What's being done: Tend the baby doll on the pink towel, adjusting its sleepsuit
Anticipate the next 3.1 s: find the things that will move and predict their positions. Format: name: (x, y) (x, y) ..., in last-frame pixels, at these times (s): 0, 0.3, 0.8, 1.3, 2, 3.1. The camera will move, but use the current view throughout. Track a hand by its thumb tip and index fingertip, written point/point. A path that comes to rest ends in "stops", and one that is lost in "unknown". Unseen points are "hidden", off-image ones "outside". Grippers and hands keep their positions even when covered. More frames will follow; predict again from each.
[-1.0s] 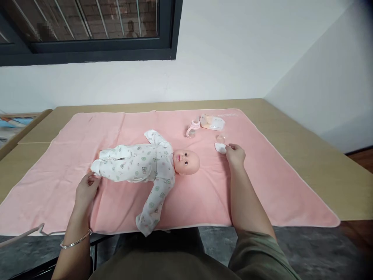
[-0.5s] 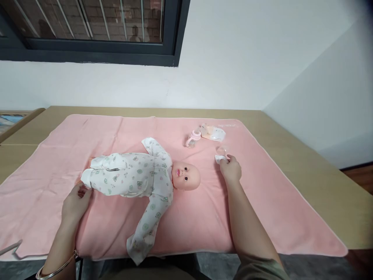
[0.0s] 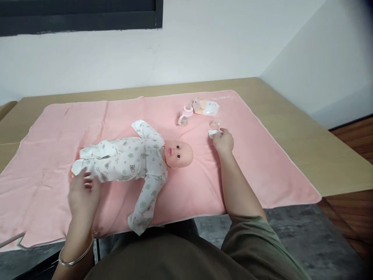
left hand: (100, 175)/(92, 168) (163, 181)/(167, 169) (166, 180)/(166, 160) (166, 181)/(166, 161) (161, 179)/(164, 166) (158, 175)/(163, 167)
right hand: (216, 136)/(221, 129) (217, 136)/(220, 129) (217, 137)/(223, 129) (218, 138)/(225, 129) (218, 138)/(231, 127) (193, 144)/(192, 144)

